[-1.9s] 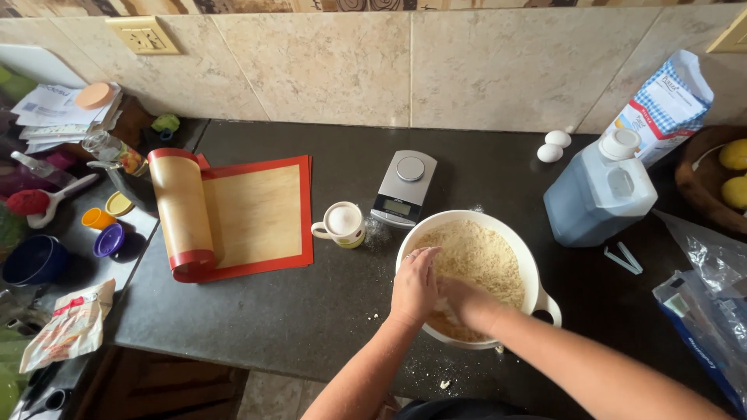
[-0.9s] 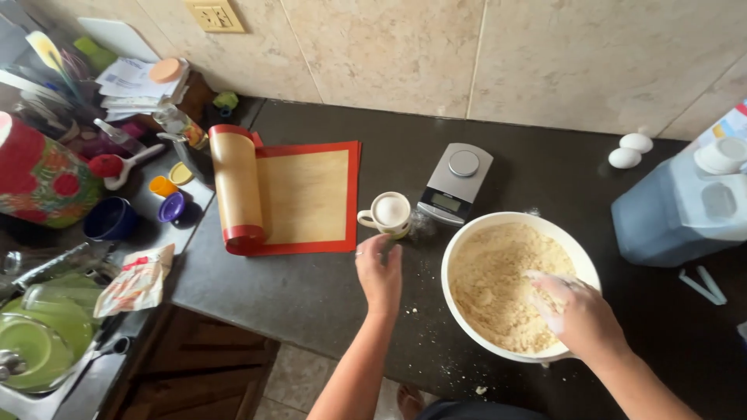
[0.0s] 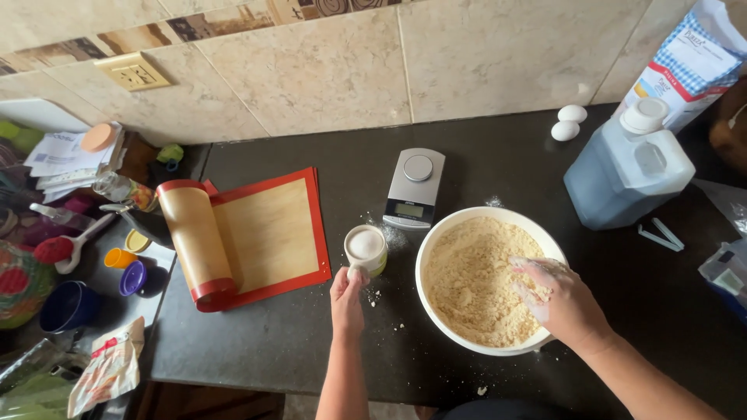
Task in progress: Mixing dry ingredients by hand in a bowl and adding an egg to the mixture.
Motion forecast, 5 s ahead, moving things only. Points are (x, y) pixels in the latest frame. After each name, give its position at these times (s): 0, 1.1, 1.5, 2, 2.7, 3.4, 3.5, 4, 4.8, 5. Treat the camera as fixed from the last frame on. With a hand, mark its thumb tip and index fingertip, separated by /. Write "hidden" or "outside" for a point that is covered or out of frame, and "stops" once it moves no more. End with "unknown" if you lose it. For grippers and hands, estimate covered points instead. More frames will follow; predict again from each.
cream mug with green pattern: (366, 251) (476, 228) (510, 140) stops
left hand: (357, 271)/(363, 282) (473, 294)/(464, 289) (498, 138)/(475, 146) (500, 149)/(498, 153) (406, 290)/(396, 267) (477, 264)/(448, 255) (465, 251)/(453, 252) (467, 257)/(467, 261) stops
right hand: (525, 295)/(515, 260) (515, 296)/(506, 280) (509, 301)/(501, 283) (504, 284)/(499, 273) (492, 265)/(485, 237) (472, 263)/(482, 228) (470, 261)/(484, 229) (492, 253)/(491, 251) (483, 268)/(476, 256) (500, 269)/(506, 260)

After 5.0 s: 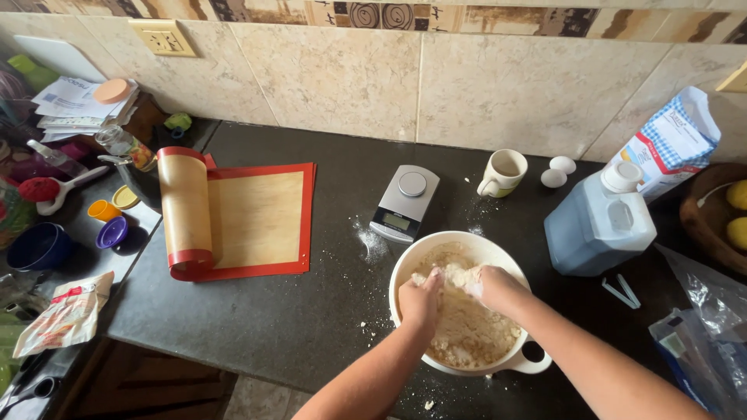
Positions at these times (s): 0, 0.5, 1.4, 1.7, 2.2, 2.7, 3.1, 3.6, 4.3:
white mixing bowl with flour mixture: (460, 303) (460, 303) (460, 303) (460, 303) (460, 303) (460, 303) (466, 305) (475, 304) (475, 304)
left hand: (444, 277)/(439, 286) (440, 272)/(428, 270) (460, 311)/(443, 302) (454, 289)/(442, 293) (454, 291)/(448, 300) (451, 294)/(452, 300) (469, 267)/(476, 261) (454, 278)/(434, 257) (451, 260)/(468, 272)
right hand: (473, 296)/(480, 290) (442, 268)/(436, 278) (464, 310)/(472, 267) (462, 312)/(466, 290) (469, 307)/(461, 262) (470, 294)/(473, 299) (449, 331)/(450, 307) (470, 262)/(473, 254) (470, 286)/(465, 274)

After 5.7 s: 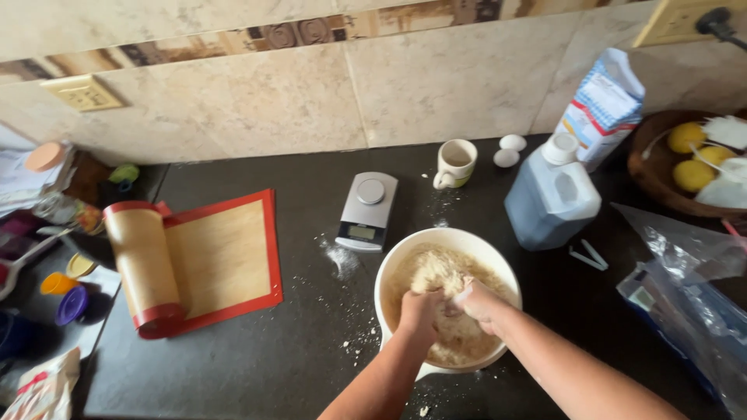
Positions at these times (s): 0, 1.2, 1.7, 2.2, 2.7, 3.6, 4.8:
white mixing bowl with flour mixture: (448, 300) (448, 300) (448, 300) (448, 300) (457, 301) (465, 311) (465, 311)
left hand: (444, 289)/(436, 291) (437, 274)/(437, 287) (423, 284)/(428, 284) (435, 261)/(424, 263) (437, 263)/(436, 260) (453, 272)/(471, 274) (454, 297)/(421, 293)
right hand: (469, 303)/(462, 265) (460, 276)/(468, 262) (440, 291)/(437, 269) (454, 307)/(457, 284) (455, 271)/(457, 261) (461, 270)/(464, 261) (478, 323)/(470, 268)

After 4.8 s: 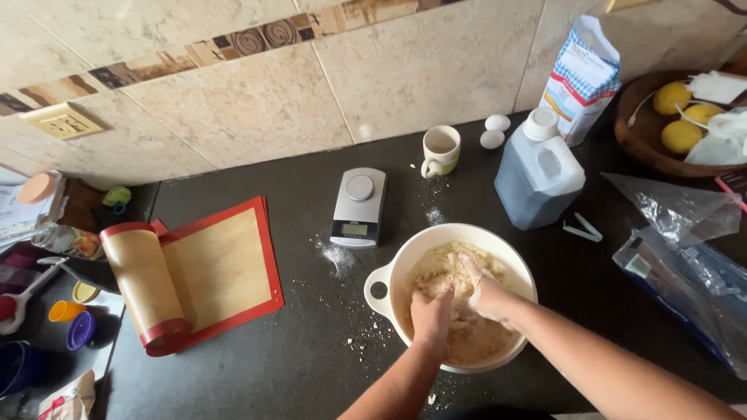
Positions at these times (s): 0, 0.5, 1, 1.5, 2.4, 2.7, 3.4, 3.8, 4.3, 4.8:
left hand: (451, 284)/(420, 283) (442, 290)/(441, 295) (440, 279)/(434, 285) (431, 271)/(427, 272) (429, 268)/(420, 262) (422, 248)/(446, 259) (414, 261)/(439, 268) (429, 252)/(436, 256) (444, 244)/(441, 255) (448, 256)/(445, 258)
right hand: (479, 307)/(467, 253) (459, 294)/(457, 277) (442, 304)/(459, 264) (465, 281)/(461, 245) (445, 268)/(451, 244) (439, 280)/(442, 269) (467, 268)/(463, 245) (454, 275)/(449, 269) (461, 315)/(469, 304) (472, 279)/(461, 262)

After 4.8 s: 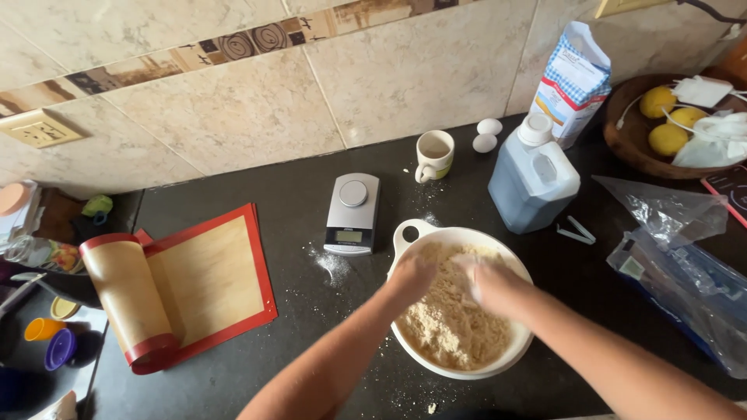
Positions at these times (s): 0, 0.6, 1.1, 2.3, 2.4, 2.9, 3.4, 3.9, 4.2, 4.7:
white mixing bowl with flour mixture: (461, 302) (472, 306) (472, 306) (472, 306) (472, 306) (472, 306) (434, 288) (409, 297) stops
left hand: (443, 266)/(440, 267) (427, 264)/(439, 267) (422, 253)/(455, 259) (427, 259)/(438, 255) (432, 259)/(440, 253) (453, 293)/(456, 287) (405, 303)/(402, 295) (389, 260)/(422, 260) (415, 279)/(419, 273) (402, 263)/(396, 250)
right hand: (467, 288)/(456, 270) (440, 266)/(440, 262) (470, 295)/(466, 279) (482, 289)/(483, 289) (482, 294)/(497, 264) (467, 323)/(450, 310) (459, 292)/(451, 285) (403, 239)/(402, 228) (402, 268)/(408, 235) (430, 333)/(411, 312)

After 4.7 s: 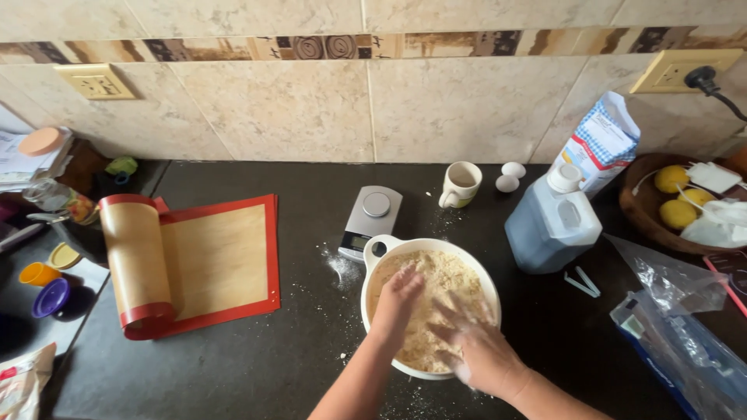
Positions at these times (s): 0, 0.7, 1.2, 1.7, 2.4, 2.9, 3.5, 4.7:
white egg: (507, 183) (507, 183) (507, 183) (505, 184) (491, 261) (480, 270) (409, 307) (410, 305)
left hand: (424, 278)/(416, 265) (446, 339)/(430, 313) (427, 340)/(398, 314) (429, 318)/(417, 306) (442, 365)/(436, 367) (401, 314)/(404, 295) (411, 320)/(406, 296) (421, 319)/(409, 297)
right hand: (436, 353)/(421, 328) (469, 318)/(461, 297) (485, 238)/(498, 216) (492, 195)/(507, 173) (485, 271)/(489, 249) (471, 278)/(480, 254) (423, 317)/(417, 289) (423, 306)/(413, 286)

